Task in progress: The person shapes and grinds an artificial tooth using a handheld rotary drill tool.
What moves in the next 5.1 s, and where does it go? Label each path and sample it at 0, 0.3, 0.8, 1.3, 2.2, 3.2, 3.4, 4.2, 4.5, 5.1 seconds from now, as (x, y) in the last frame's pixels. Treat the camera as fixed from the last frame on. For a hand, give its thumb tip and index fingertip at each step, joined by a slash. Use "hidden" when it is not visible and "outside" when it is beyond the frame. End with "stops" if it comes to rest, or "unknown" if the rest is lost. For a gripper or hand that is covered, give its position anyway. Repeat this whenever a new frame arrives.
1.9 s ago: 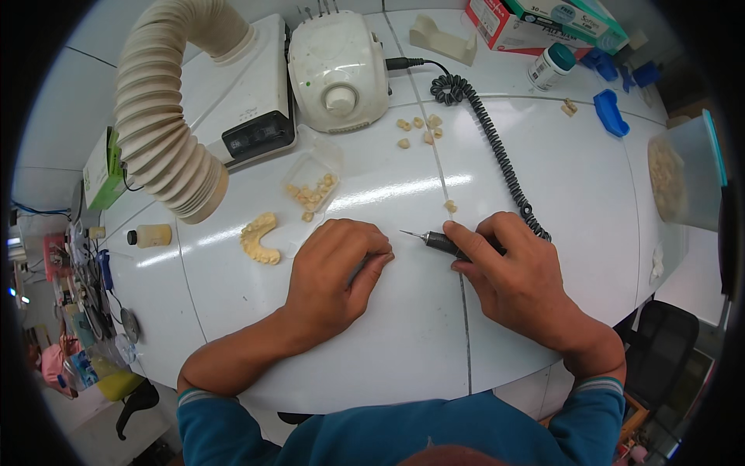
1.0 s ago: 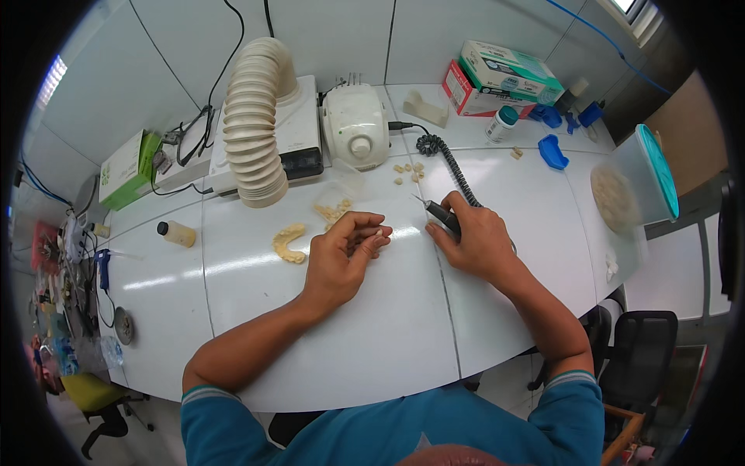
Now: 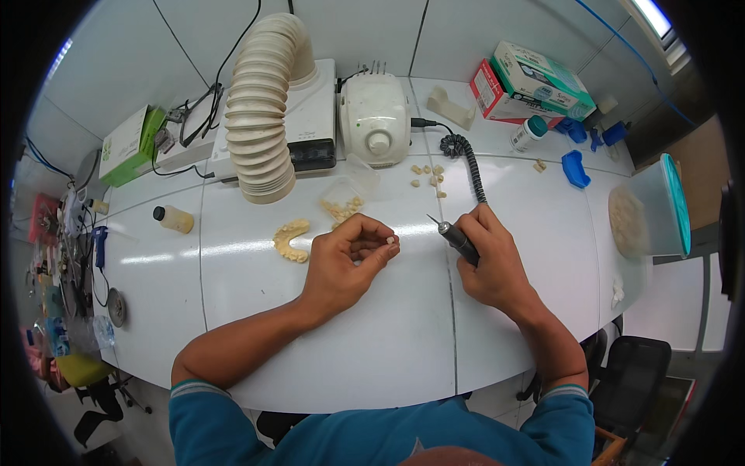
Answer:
black rotary drill handpiece with coiled cord: (459, 241) (451, 262) (446, 252) (442, 248) (438, 254) (439, 250) (441, 236) (435, 225) stops
right hand: (468, 253)/(455, 236) (437, 271)/(442, 253) (436, 266)/(460, 261) (434, 261)/(458, 257) (429, 268)/(453, 261) (429, 262)/(452, 256) (430, 251)/(453, 246) (429, 240)/(448, 232) stops

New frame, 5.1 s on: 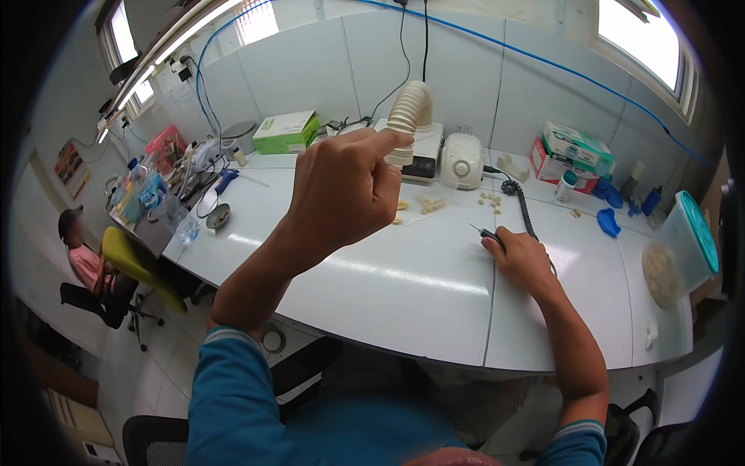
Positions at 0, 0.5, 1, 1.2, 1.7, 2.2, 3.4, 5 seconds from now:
black rotary drill handpiece with coiled cord: (491, 236) (491, 236) (486, 235) (493, 236) (491, 238) (491, 244) (478, 257) (478, 262)
left hand: (371, 160)/(403, 131) (380, 191)/(408, 166) (339, 107)/(375, 73) (351, 130)/(407, 100) (430, 211)/(445, 210) (449, 236)/(454, 230) (450, 255)/(449, 249) (455, 253)/(446, 254)
right hand: (484, 240)/(500, 247) (485, 241)/(500, 248) (484, 240)/(500, 247) (488, 241)/(503, 247) (485, 243)/(501, 250) (483, 248)/(500, 256) (470, 261)/(489, 264) (471, 267)/(488, 267)

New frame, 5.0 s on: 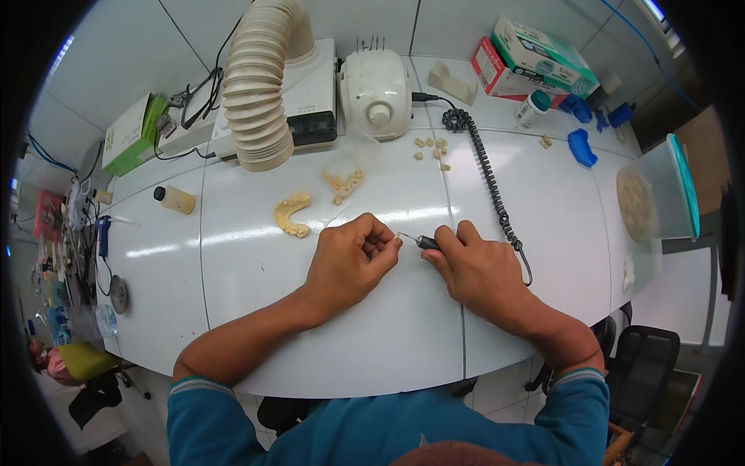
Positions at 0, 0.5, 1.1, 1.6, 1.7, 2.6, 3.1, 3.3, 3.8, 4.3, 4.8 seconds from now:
black rotary drill handpiece with coiled cord: (432, 243) (428, 246) (427, 248) (426, 249) (426, 248) (450, 227) (455, 215) (455, 215) (457, 221) (459, 226) (444, 242)
left hand: (398, 245)/(386, 244) (400, 247)/(386, 245) (398, 246)/(385, 246) (398, 247)/(384, 246) (397, 248)/(384, 246) (401, 234)/(390, 232) (408, 232)/(406, 220) (407, 233)/(411, 219) (408, 239)/(413, 229) (407, 244)/(411, 234) (385, 239)/(394, 225)
right hand: (424, 257)/(446, 246) (422, 261)/(445, 251) (421, 262)/(445, 253) (420, 263)/(444, 253) (419, 263)/(443, 254) (445, 235)/(462, 230) (457, 220)/(472, 223) (458, 222)/(474, 225) (459, 226)/(473, 229) (460, 231)/(474, 233) (436, 253)/(455, 242)

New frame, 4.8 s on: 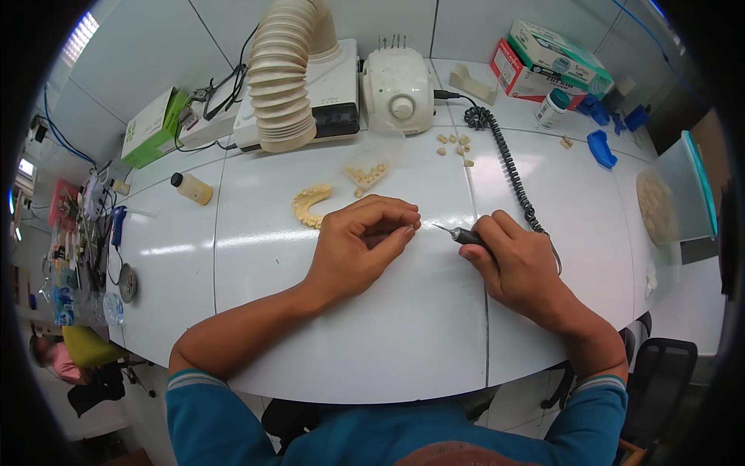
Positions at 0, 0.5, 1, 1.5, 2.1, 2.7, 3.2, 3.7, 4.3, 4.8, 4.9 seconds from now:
black rotary drill handpiece with coiled cord: (468, 238) (465, 236) (474, 253) (473, 263) (471, 265) stops
small ivory artificial tooth: (414, 226) (419, 235) (435, 256) (441, 273) stops
left hand: (407, 234)/(417, 219) (403, 240)/(416, 232) (423, 263)/(425, 257) (429, 282)/(435, 276) (432, 277)/(438, 275) (432, 273)/(435, 276) (433, 277)/(433, 280) stops
right hand: (460, 249)/(479, 238) (460, 251)/(477, 237) (441, 277)/(476, 253) (440, 277)/(480, 260) stops

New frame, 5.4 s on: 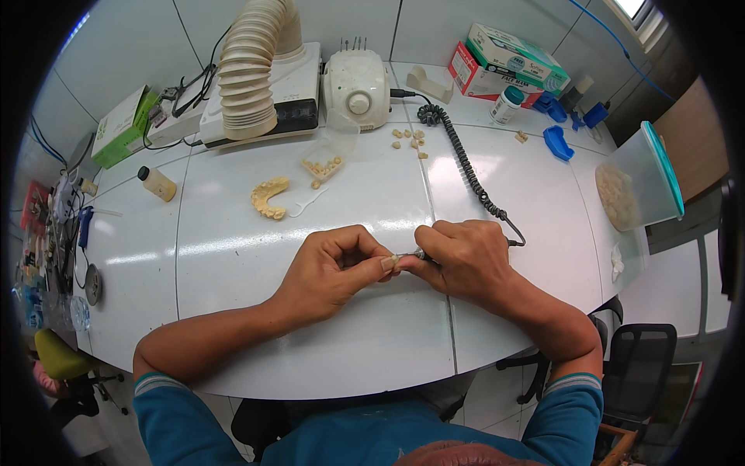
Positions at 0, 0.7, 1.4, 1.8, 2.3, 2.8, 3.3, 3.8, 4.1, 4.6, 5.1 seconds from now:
black rotary drill handpiece with coiled cord: (424, 254) (423, 256) (423, 250) (425, 225) (420, 245) stops
small ivory artificial tooth: (395, 257) (394, 259) (393, 255) (369, 235) stops
left hand: (392, 261)/(388, 267) (390, 263)/(389, 266) (388, 262)/(386, 264) (361, 242)/(353, 237) (358, 252)/(352, 247) stops
right hand: (397, 265)/(435, 252) (397, 265)/(434, 253) (397, 263)/(433, 247) (423, 238)/(425, 219) (430, 264)/(404, 233) (426, 269)/(402, 236) stops

